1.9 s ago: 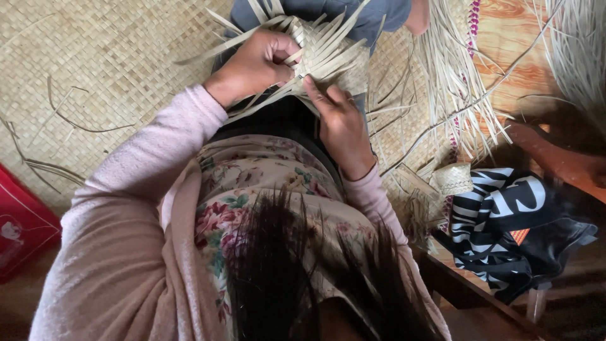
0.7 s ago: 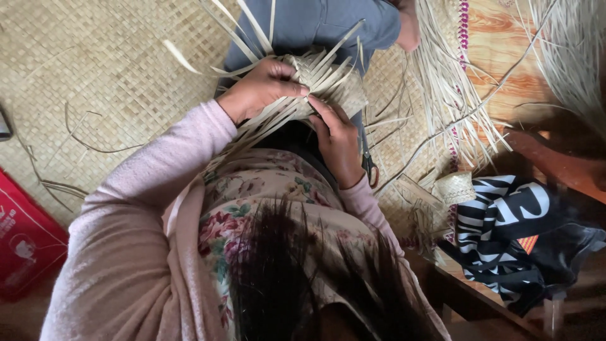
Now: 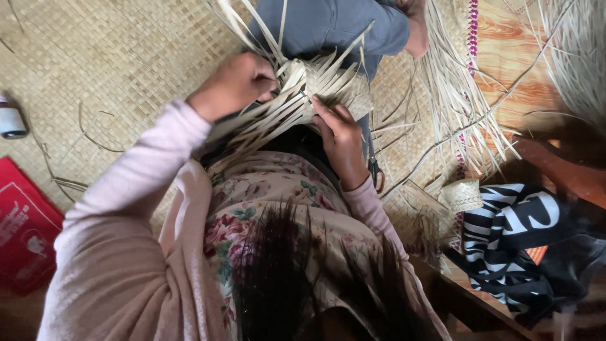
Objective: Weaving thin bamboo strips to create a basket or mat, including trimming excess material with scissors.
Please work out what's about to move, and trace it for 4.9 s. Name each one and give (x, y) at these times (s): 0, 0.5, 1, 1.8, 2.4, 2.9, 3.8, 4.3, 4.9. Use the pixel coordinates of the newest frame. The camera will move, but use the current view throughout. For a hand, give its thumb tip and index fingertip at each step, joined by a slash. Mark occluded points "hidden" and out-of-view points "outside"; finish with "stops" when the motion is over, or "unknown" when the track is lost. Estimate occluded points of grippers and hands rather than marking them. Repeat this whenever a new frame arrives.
left hand: (275, 84)/(274, 93) (293, 92)/(299, 90) (297, 98)/(305, 97) (283, 100)/(291, 96) (290, 92)/(298, 92) (291, 91)/(298, 93) (293, 89)/(301, 86) (295, 89)/(302, 85) (306, 83)/(299, 97)
right hand: (313, 120)/(312, 96) (312, 116)/(310, 96) (313, 116)/(312, 98) (313, 115)/(312, 93) (311, 114)/(311, 93) (309, 115)/(309, 92) (308, 113)/(308, 91) (309, 112)/(308, 91) (315, 119)/(318, 108)

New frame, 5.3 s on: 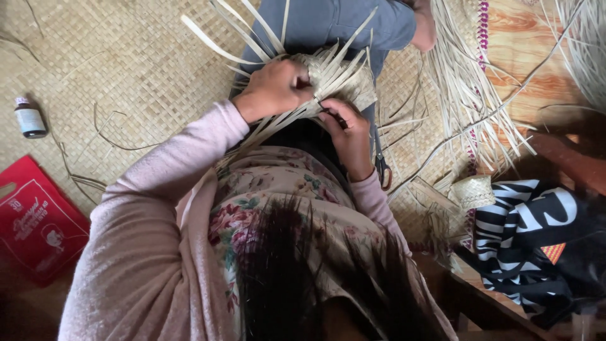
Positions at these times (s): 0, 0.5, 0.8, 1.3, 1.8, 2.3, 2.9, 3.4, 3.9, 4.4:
left hand: (308, 94)/(304, 92) (315, 84)/(307, 79) (315, 81)/(313, 80) (312, 77)/(313, 79) (308, 71)/(311, 79) (313, 83)/(315, 79) (309, 101)/(306, 91) (303, 99)/(301, 89) (294, 79)/(295, 91) (302, 79)/(297, 92)
right hand: (321, 118)/(323, 103) (328, 114)/(326, 96) (328, 114)/(323, 94) (339, 131)/(324, 100) (367, 156)/(346, 132) (381, 122)/(381, 121) (324, 118)/(328, 114) (322, 116)/(325, 113) (318, 125)/(322, 122) (332, 115)/(334, 94)

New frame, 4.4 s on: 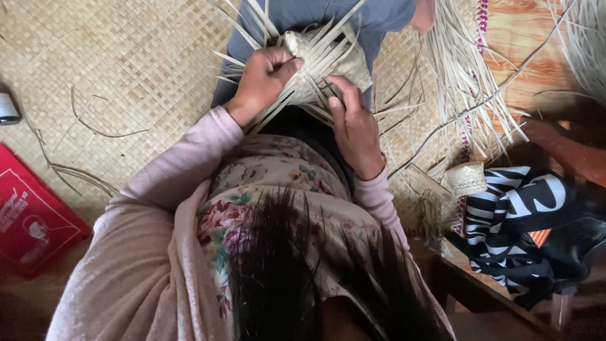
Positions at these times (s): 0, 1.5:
left hand: (298, 65)/(293, 79) (300, 73)/(299, 63)
right hand: (331, 103)/(333, 80) (330, 108)/(319, 82)

